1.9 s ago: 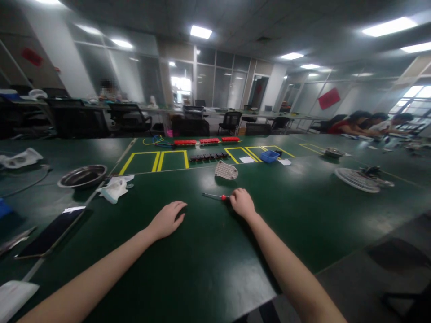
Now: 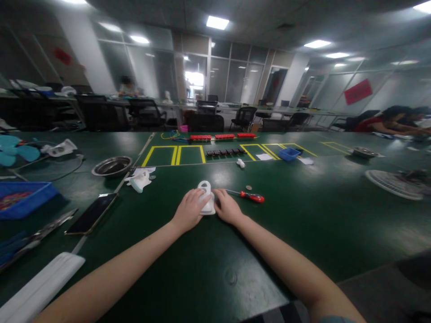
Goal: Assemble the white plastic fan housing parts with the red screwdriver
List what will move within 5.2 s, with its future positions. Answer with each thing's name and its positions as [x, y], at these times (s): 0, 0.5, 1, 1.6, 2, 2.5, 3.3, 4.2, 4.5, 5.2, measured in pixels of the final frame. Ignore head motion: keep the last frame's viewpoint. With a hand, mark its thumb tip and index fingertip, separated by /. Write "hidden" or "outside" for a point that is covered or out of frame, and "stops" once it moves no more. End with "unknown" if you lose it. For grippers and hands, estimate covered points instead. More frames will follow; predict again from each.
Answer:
red-handled screwdriver: [246, 196] [246, 196] [244, 194] [232, 198] [248, 178] [264, 188] stops
large white plastic fan housing: [206, 198] [205, 203] [204, 209] [204, 209] [204, 209] [200, 226] [198, 227] [198, 234] stops
left hand: [204, 209]/[212, 196] [196, 199]/[198, 190] [205, 204]/[207, 190] [205, 205]/[207, 189] [205, 205]/[207, 189] [196, 194]/[204, 201] [199, 212]/[198, 212] [197, 222]/[201, 220] stops
right hand: [216, 203]/[212, 191] [214, 205]/[210, 200] [247, 185]/[247, 183] [233, 189]/[235, 184] [246, 183]/[246, 180] [249, 185]/[251, 186] [247, 185]/[247, 185] [248, 183]/[248, 183] [249, 183]/[249, 184] [215, 204]/[211, 199]

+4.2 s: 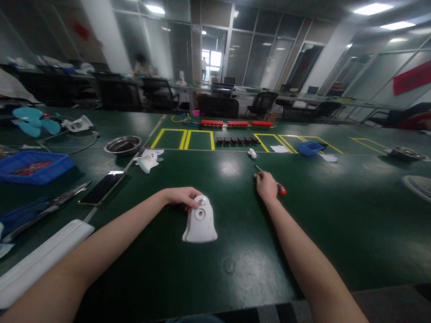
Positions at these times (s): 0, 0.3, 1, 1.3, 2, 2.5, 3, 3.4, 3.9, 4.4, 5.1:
small metal washer: [257, 178] [257, 178] [257, 178] [257, 178] hidden hidden [239, 172] [226, 177] stops
right hand: [259, 174]/[258, 175] [259, 174]/[259, 175] [220, 193]/[216, 187] [228, 186]/[230, 178] [236, 180]/[236, 174] [247, 168]/[248, 178] [254, 167]/[242, 165] [259, 167]/[242, 164] [260, 166]/[239, 166] [280, 156]/[264, 148] [266, 147]/[263, 149]

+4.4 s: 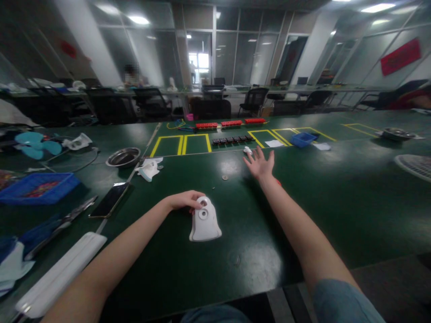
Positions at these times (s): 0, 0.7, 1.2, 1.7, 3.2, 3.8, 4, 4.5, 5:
small white plastic hinge piece: [247, 152] [247, 152] [253, 149] [251, 149] [225, 179] [216, 181] [216, 182] [211, 177] [211, 177]
left hand: [204, 208]/[208, 205] [203, 208]/[207, 204] [203, 208]/[207, 204] [203, 207]/[207, 203] [198, 182]/[202, 190] [202, 186]/[204, 191] stops
right hand: [273, 151]/[258, 145] [260, 144]/[258, 146] [268, 147]/[262, 147] [251, 141]/[262, 139] [223, 184]/[223, 177] [222, 182]/[220, 177] [223, 184]/[222, 182] [221, 188]/[219, 175] [223, 186]/[219, 177]

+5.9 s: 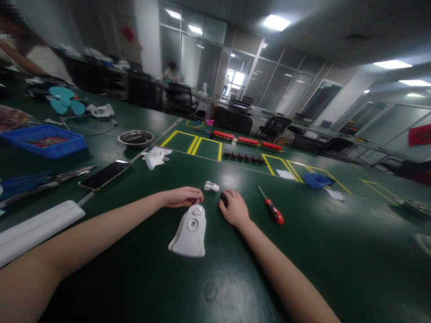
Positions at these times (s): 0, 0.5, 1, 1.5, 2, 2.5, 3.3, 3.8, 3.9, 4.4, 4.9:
large white plastic fan housing: [189, 231] [189, 231] [190, 231] [197, 223] [193, 218] [204, 205] [206, 199] stops
small white plastic hinge piece: [211, 187] [211, 187] [211, 187] [211, 187] [211, 187] [211, 187] [197, 172] [198, 188] stops
left hand: [202, 197]/[203, 200] [203, 196]/[203, 200] [191, 216]/[199, 212] [201, 208]/[208, 207] [208, 197]/[210, 203] [212, 181]/[215, 183] [208, 177]/[207, 174] [211, 198]/[207, 189] [213, 198]/[209, 190] [211, 197]/[209, 189] [209, 196]/[206, 188]

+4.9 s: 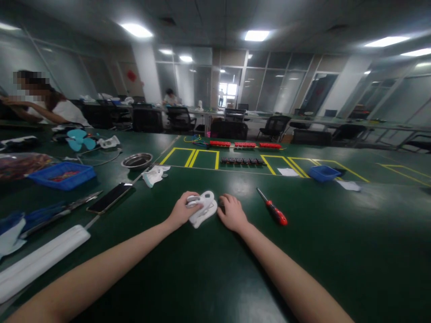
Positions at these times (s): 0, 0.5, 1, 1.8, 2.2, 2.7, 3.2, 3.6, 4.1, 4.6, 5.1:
small white plastic hinge piece: [195, 200] [198, 199] [200, 198] [199, 199] [198, 199] [199, 199] [200, 199] [199, 198] [199, 199] [202, 199] [204, 198]
left hand: [202, 205]/[199, 197] [200, 204]/[198, 197] [202, 203]/[199, 198] [201, 204]/[199, 197] [201, 204]/[199, 197] [202, 204]/[200, 197] [202, 204]/[200, 197] [201, 205]/[202, 195] [202, 205]/[202, 195] [203, 206]/[203, 195] [205, 216]/[202, 199]

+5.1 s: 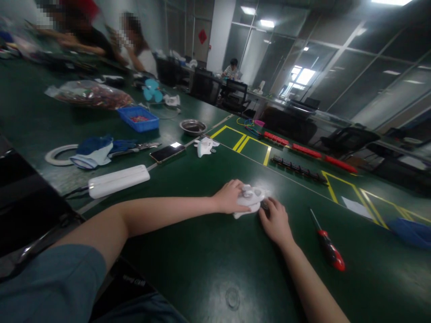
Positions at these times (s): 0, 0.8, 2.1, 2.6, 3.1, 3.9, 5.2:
large white plastic fan housing: [250, 201] [245, 187] [246, 188] [246, 189] [246, 189] [243, 203] [242, 196]
small white plastic hinge piece: [247, 191] [242, 172] [242, 171] [242, 172] [242, 171] [247, 179] [247, 177]
left hand: [250, 212]/[250, 193] [237, 186]/[240, 182] [239, 193]/[252, 181] [239, 193]/[251, 181] [245, 188]/[251, 179] [242, 192]/[252, 183] [241, 187]/[251, 182]

